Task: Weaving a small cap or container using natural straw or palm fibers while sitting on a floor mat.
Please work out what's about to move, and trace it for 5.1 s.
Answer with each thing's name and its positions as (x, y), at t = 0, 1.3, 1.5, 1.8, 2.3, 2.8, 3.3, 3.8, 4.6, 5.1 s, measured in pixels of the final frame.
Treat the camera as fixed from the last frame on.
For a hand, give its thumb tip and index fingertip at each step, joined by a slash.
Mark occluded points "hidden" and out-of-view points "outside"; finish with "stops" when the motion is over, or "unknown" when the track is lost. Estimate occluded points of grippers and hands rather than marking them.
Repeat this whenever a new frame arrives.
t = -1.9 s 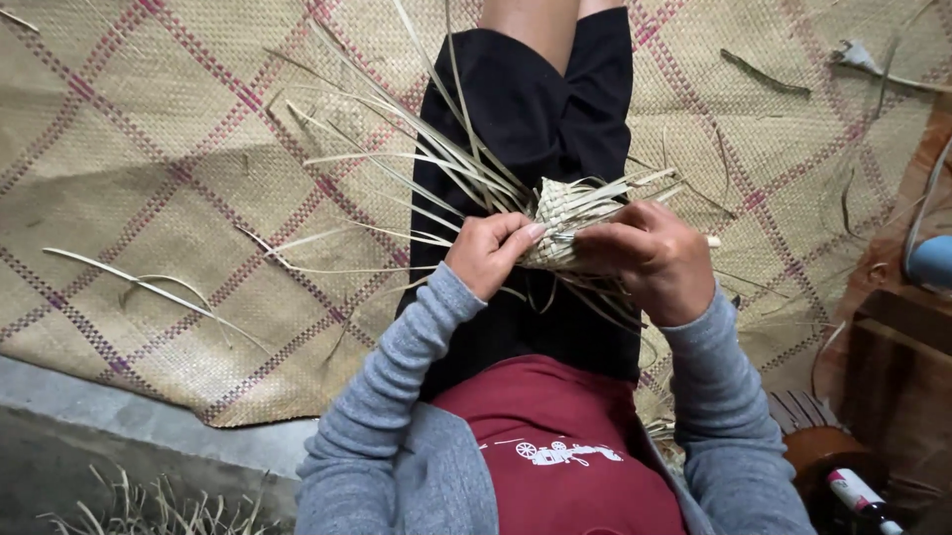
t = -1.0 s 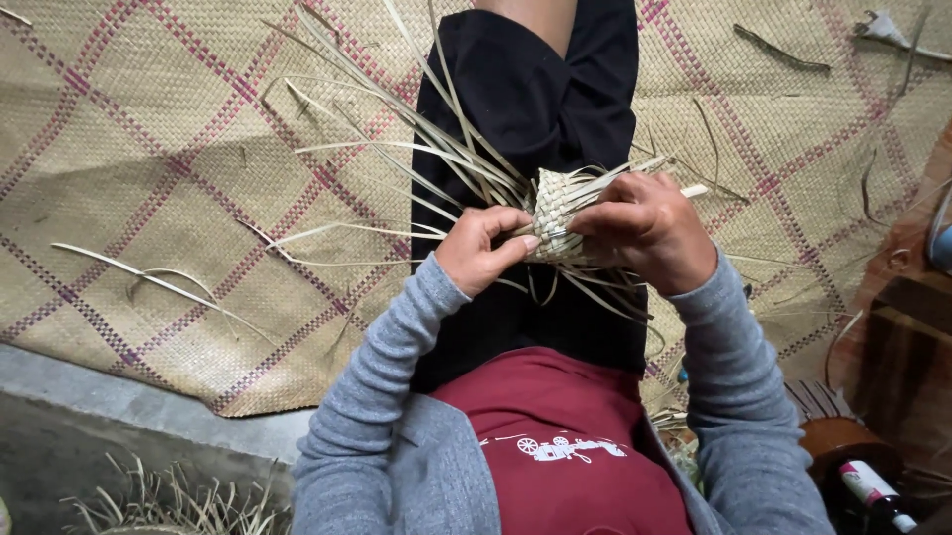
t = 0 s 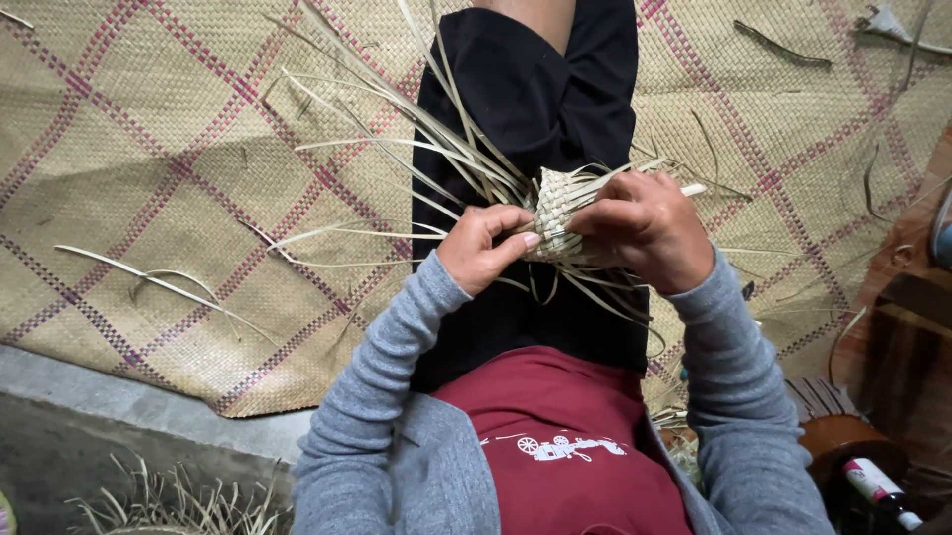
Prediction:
metal weaving tool with pale handle: (592, 223) (593, 223) (590, 222) (608, 213) (606, 209) (610, 199) (602, 204) (600, 199) (600, 204) (607, 209)
left hand: (532, 240)/(540, 236) (535, 240)/(541, 237) (535, 239)/(538, 238) (531, 241)/(537, 237) (533, 242)/(536, 228) (532, 223)/(539, 230) (544, 228)/(526, 240) (537, 221)/(530, 219) (538, 245)/(534, 242) (537, 234)/(535, 233)
right hand: (575, 241)/(574, 228) (581, 241)/(578, 229) (577, 238)/(575, 230) (605, 216)/(600, 211) (583, 222)/(597, 212) (585, 218)/(598, 217) (580, 218)/(595, 212) (580, 208)/(589, 201) (579, 213)/(588, 208) (593, 227)/(598, 202)

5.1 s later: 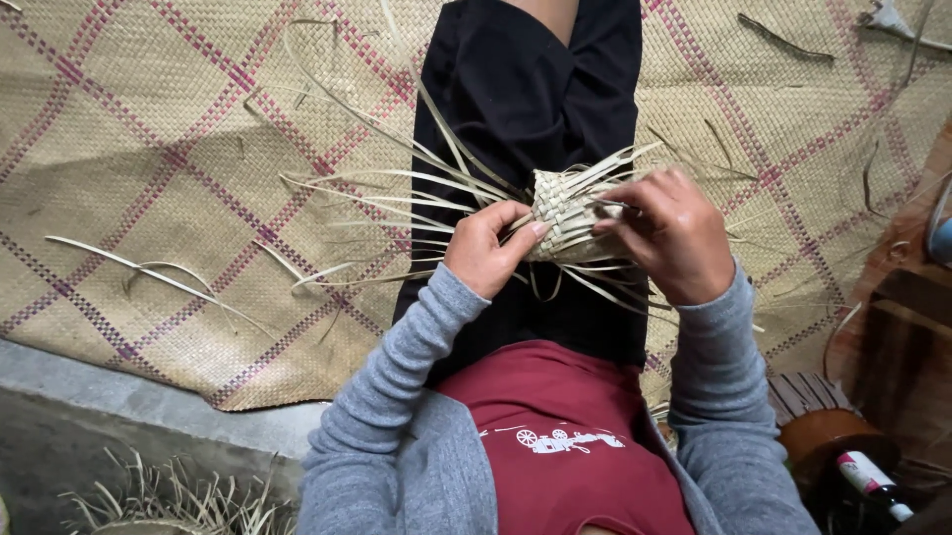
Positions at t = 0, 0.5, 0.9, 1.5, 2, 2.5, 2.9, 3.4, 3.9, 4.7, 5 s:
metal weaving tool with pale handle: (613, 204) (620, 203) (617, 200) (611, 207) (614, 203) (612, 203) (606, 206) (608, 204) (627, 211) (598, 249) (597, 248)
left hand: (542, 228)/(539, 227) (540, 239)/(540, 225) (531, 243)/(535, 229) (524, 241)/(530, 223) (535, 234)/(536, 218) (538, 237)/(543, 230) (540, 226)/(545, 232) (536, 225)/(540, 235) (536, 227)/(533, 237) (541, 262)/(542, 258) (541, 265)/(540, 259)
right hand: (599, 222)/(605, 197) (601, 214)/(609, 203) (601, 213)/(609, 204) (597, 213)/(603, 206) (600, 212)/(605, 209) (594, 211)/(605, 207) (593, 213)/(603, 207) (589, 215)/(599, 210) (612, 206)/(618, 201) (593, 249)/(593, 245) (597, 248)/(599, 244)

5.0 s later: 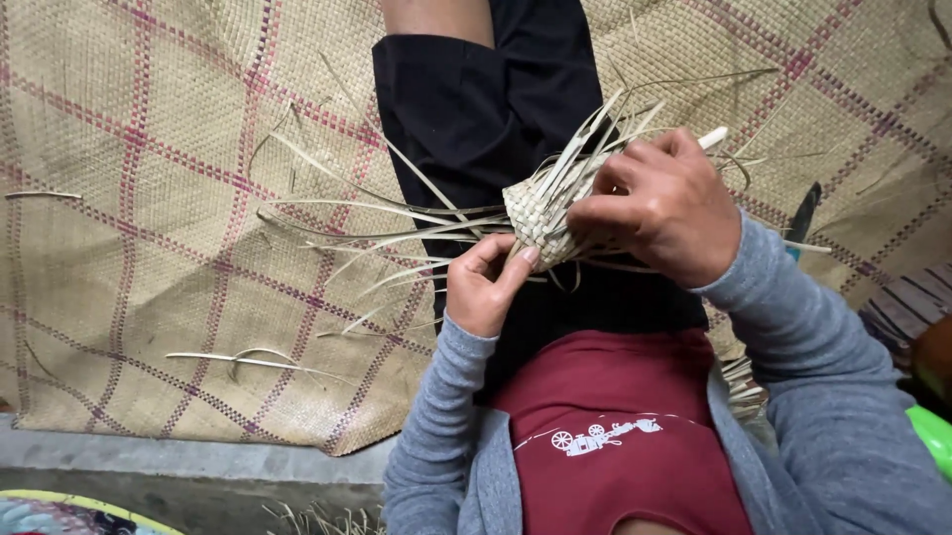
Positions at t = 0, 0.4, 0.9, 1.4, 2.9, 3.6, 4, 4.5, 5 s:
small woven straw basket: (556, 211) (554, 213) (549, 218) (550, 218) (565, 222) (556, 218) (588, 199) (569, 183) (576, 177)
metal weaving tool with pale handle: (571, 224) (572, 226) (569, 228) (568, 227) (590, 197) (575, 188) (606, 277) (566, 223) (564, 222)
left hand: (537, 254)/(535, 248) (533, 253)/(531, 248) (533, 260)/(533, 258) (535, 256)/(536, 252) (529, 262)/(530, 252) (536, 251)/(533, 246) (528, 245)/(532, 246) (496, 246)/(498, 234) (534, 240)/(538, 238)
right hand: (568, 227)/(575, 218) (559, 224)/(579, 216) (562, 220)/(576, 229) (564, 216)/(571, 228) (590, 204)/(591, 189) (563, 209)/(579, 193) (627, 265)/(601, 232) (569, 220)/(547, 210) (565, 225)/(561, 210)

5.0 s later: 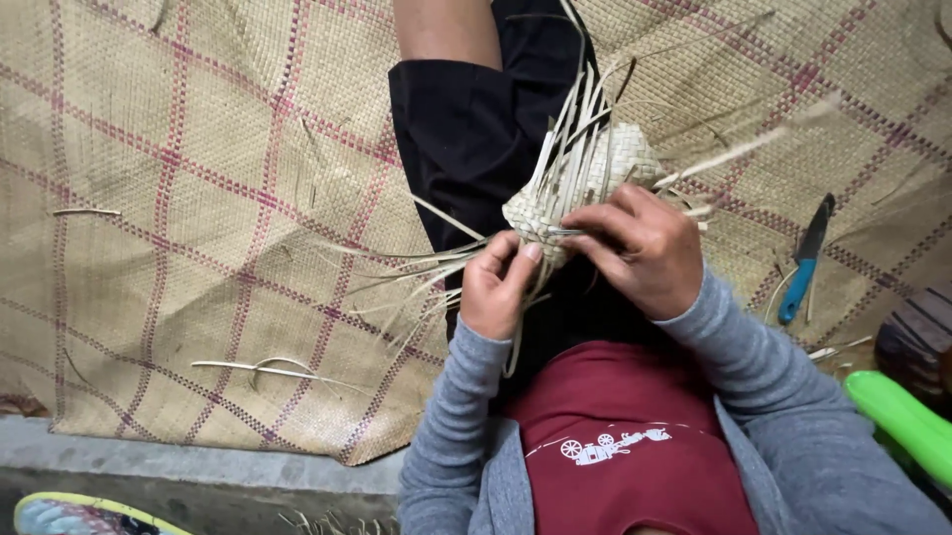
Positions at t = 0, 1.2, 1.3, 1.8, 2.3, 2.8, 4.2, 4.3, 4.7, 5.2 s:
metal weaving tool with pale handle: (568, 232) (574, 235) (575, 237) (575, 239) (575, 239) (584, 240) (580, 247) (583, 250) stops
left hand: (541, 249)/(545, 247) (546, 261)/(544, 263) (546, 260)/(542, 262) (555, 256)/(553, 260) (554, 257)/(551, 263) (565, 253)/(558, 267) (538, 254)/(549, 270) (537, 254)/(549, 273) (547, 255)/(558, 268) (547, 256)/(558, 262)
right hand: (570, 234)/(565, 220) (574, 235)/(575, 226) (577, 235)/(573, 228) (578, 236)/(575, 231) (577, 237)/(572, 233) (575, 223)/(571, 203) (574, 242)/(577, 239) (578, 243)/(576, 239) (583, 252)/(582, 249) (587, 245)/(581, 243)

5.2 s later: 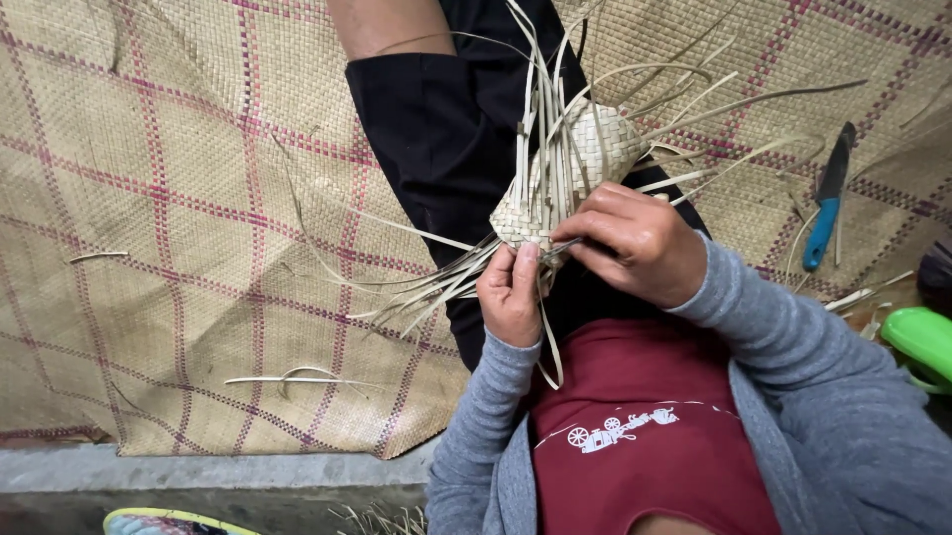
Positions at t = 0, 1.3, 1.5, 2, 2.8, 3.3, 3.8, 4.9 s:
metal weaving tool with pale handle: (564, 245) (564, 246) (559, 236) (556, 239) (557, 241) (555, 243) (575, 222) (566, 235)
left hand: (533, 247)/(546, 251) (533, 235)/(541, 250) (527, 248)/(537, 268) (537, 253)/(537, 264) (543, 258)/(537, 250) (534, 254)/(533, 248) (519, 236)/(533, 243) (530, 243)/(528, 234)
right hand: (566, 235)/(559, 234) (576, 250)/(558, 234) (559, 233)/(550, 211) (556, 233)/(548, 212) (555, 234)/(545, 215) (554, 231)/(544, 216) (571, 234)/(559, 212) (606, 240)/(577, 235)

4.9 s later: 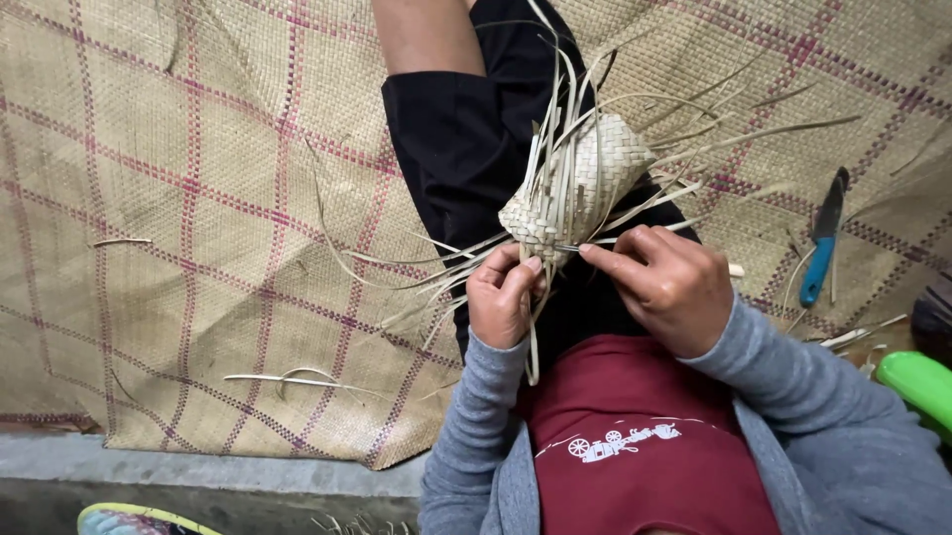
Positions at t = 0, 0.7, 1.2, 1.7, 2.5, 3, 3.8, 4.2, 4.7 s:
small woven straw basket: (574, 184) (571, 188) (572, 187) (574, 187) (573, 196) (576, 195) (570, 194) (570, 194) (549, 188)
left hand: (538, 257)/(536, 250) (533, 255)/(533, 257) (541, 264)/(543, 262) (530, 256)/(538, 252) (533, 264)/(535, 260) (534, 262)/(536, 270) (539, 270)/(546, 277) (538, 267)/(547, 261) (510, 324)/(512, 337)
right hand: (613, 257)/(586, 250) (593, 250)/(569, 250) (594, 249)/(579, 251) (592, 255)/(574, 257) (593, 260)/(579, 262) (592, 263)/(576, 265) (581, 258)/(574, 261) (582, 255)/(574, 257) (570, 245)/(561, 244)

